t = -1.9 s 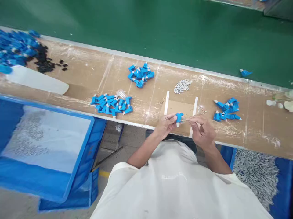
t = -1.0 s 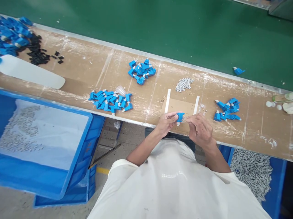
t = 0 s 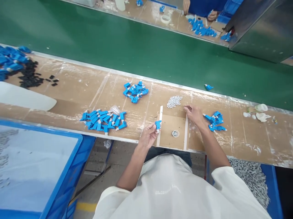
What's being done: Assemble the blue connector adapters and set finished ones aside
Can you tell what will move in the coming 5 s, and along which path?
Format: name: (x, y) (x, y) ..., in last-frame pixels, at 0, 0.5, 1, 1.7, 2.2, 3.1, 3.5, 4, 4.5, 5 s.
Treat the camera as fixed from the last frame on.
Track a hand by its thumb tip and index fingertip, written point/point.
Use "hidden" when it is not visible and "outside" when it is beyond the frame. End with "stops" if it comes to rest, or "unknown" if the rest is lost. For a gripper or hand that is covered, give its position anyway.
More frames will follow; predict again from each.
blue connector adapter: (158, 125) (158, 120) (164, 126) (174, 136) (175, 146) (173, 154) (171, 154) (170, 152) (132, 93) (141, 102)
blue connector adapter: (208, 87) (208, 87) (208, 87) (208, 87) (208, 87) (208, 87) (208, 87) (208, 87) (208, 87) (170, 75)
small white insert: hidden (180, 104) (176, 126) (177, 136) (179, 141) hidden hidden hidden hidden hidden
left hand: (159, 125)/(157, 124) (160, 121)/(159, 121) (165, 125)/(166, 122) (172, 134)/(171, 128) (175, 137)/(174, 138) (175, 140)/(175, 143) (175, 141)/(174, 143) (175, 147)/(174, 143) (136, 92)/(133, 89) (150, 115)/(150, 112)
right hand: (185, 108)/(182, 108) (180, 105)/(179, 106) (177, 124)/(177, 125) (179, 136)/(177, 136) (182, 141)/(178, 142) (181, 146)/(176, 149) (179, 148)/(173, 150) (174, 149)/(176, 149) (177, 95)/(180, 98) (168, 75)/(171, 78)

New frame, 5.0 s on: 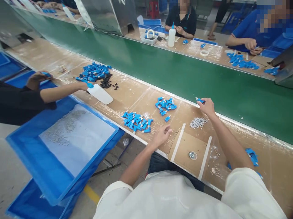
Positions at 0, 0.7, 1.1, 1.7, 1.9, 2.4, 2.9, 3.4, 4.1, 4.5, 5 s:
blue connector adapter: (200, 101) (221, 201) (222, 188) (195, 156) (190, 154) (186, 152) (191, 156) (197, 164) (194, 163) (193, 164) (188, 158)
thin applicator stick: hidden hidden hidden hidden (196, 155) (197, 157) (200, 155) (205, 161) (201, 160) (200, 162) (200, 156)
left hand: (172, 130)/(172, 127) (200, 141)/(198, 151) (194, 156)/(195, 155) (182, 141)/(182, 139) (181, 141)/(182, 138) (181, 144)/(181, 141) (185, 150)/(183, 148) (193, 156)/(193, 159) (193, 158)/(193, 161) (193, 159)/(195, 160) (188, 154)/(190, 155)
right hand: (196, 99)/(198, 102) (201, 151)/(196, 147) (200, 160)/(193, 155) (199, 158)/(202, 149) (193, 155)/(193, 152) (193, 155)/(191, 154) (200, 157)/(199, 155) (211, 163)/(208, 160) (205, 162)/(202, 160) (205, 163)/(201, 162) (205, 156)/(203, 155)

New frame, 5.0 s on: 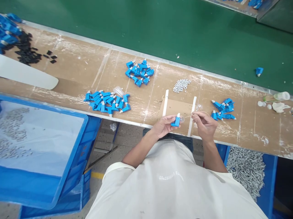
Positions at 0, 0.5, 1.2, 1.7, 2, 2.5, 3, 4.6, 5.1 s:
blue connector adapter: (176, 122) (168, 120) (171, 120) (174, 117) (181, 122) (181, 125) (179, 124) hidden hidden
blue connector adapter: (260, 71) (260, 71) (260, 71) (260, 71) (260, 71) (260, 71) (260, 71) (226, 60) (195, 92)
thin applicator stick: (189, 116) (190, 103) hidden hidden hidden hidden hidden hidden hidden
small white insert: hidden hidden (180, 92) (189, 106) (189, 119) (186, 123) hidden hidden hidden
left hand: (177, 118)/(180, 119) (169, 116)/(170, 115) (171, 118)/(171, 116) (174, 115)/(174, 112) (181, 120)/(181, 116) (181, 123)/(181, 120) (181, 123)/(181, 120) (162, 109)/(164, 108) (184, 102)/(184, 92)
right hand: (194, 115)/(192, 114) (191, 102)/(189, 100) (180, 94)/(179, 96) (189, 103)/(187, 104) (190, 120)/(188, 120) (187, 123)/(184, 124) (184, 123)/(185, 123) (221, 59)/(227, 60) (195, 94)/(193, 96)

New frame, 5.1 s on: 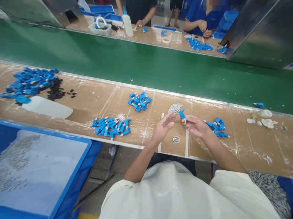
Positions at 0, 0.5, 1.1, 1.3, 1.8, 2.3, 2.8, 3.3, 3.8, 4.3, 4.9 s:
blue connector adapter: (182, 115) (166, 130) (164, 133) (166, 134) (174, 140) (173, 141) (172, 141) (164, 137) (162, 136) (162, 137) (166, 135)
thin applicator stick: hidden (181, 136) (178, 139) (179, 138) (183, 141) (181, 141) (179, 142) (180, 135) hidden hidden hidden
small white insert: hidden hidden hidden hidden hidden hidden hidden hidden hidden (178, 111) (174, 136)
left hand: (173, 124)/(174, 115) (167, 129)/(169, 122) (165, 132)/(166, 127) (167, 133)/(167, 130) (173, 138)/(177, 137) (173, 139)/(177, 138) (172, 140)/(177, 138) (165, 137)/(169, 134) (162, 137)/(169, 135) (163, 137)/(169, 135) (165, 134)/(170, 127)
right hand: (183, 116)/(183, 118) (179, 136)/(179, 134) (175, 139)/(174, 140) (179, 138)/(177, 139) (189, 139)/(187, 139) (184, 141)/(181, 141) (182, 143)/(179, 144) (181, 134)/(180, 132) (180, 113)/(178, 114) (180, 115)/(179, 116) (175, 138)/(175, 136)

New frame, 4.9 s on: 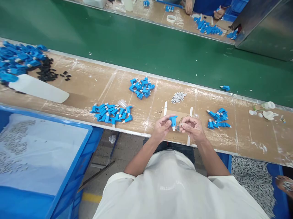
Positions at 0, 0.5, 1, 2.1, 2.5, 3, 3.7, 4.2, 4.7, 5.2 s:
blue connector adapter: (174, 122) (175, 125) (175, 124) (176, 131) (176, 131) (172, 132) (170, 132) (164, 114) (139, 94) hidden
blue connector adapter: (225, 88) (225, 88) (225, 88) (225, 88) (225, 88) (225, 88) (225, 88) (225, 88) (225, 88) (189, 75)
left hand: (172, 121)/(175, 116) (174, 124)/(175, 118) (175, 121)/(175, 123) (176, 128)/(177, 128) (176, 128)/(176, 129) (172, 131)/(174, 127) (172, 130)/(171, 128) (168, 116)/(167, 114) (144, 93)/(144, 93) (160, 121)/(162, 121)
right hand: (182, 125)/(181, 124) (180, 129)/(179, 127) (180, 128)/(180, 128) (179, 131)/(178, 134) (177, 134)/(180, 133) (179, 136)/(183, 130) (175, 130)/(169, 121) (181, 125)/(178, 117) (199, 121)/(197, 121) (183, 71)/(184, 67)

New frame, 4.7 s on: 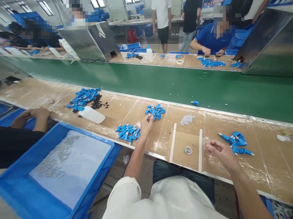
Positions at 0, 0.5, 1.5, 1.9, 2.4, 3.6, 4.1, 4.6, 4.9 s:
blue connector adapter: (195, 103) (190, 102) (177, 129) (169, 145) stops
thin applicator stick: hidden hidden (197, 144) (191, 150) (191, 149) (192, 151) stops
left hand: (153, 117)/(154, 117) (167, 142)/(169, 143) unknown
right hand: (203, 143)/(203, 144) (187, 98)/(187, 95) (195, 146)/(194, 144) (187, 151)/(190, 152) (188, 147)/(191, 149) (188, 150)/(188, 148) (189, 151)/(189, 149) (190, 150)/(188, 149) (190, 151)/(185, 150)

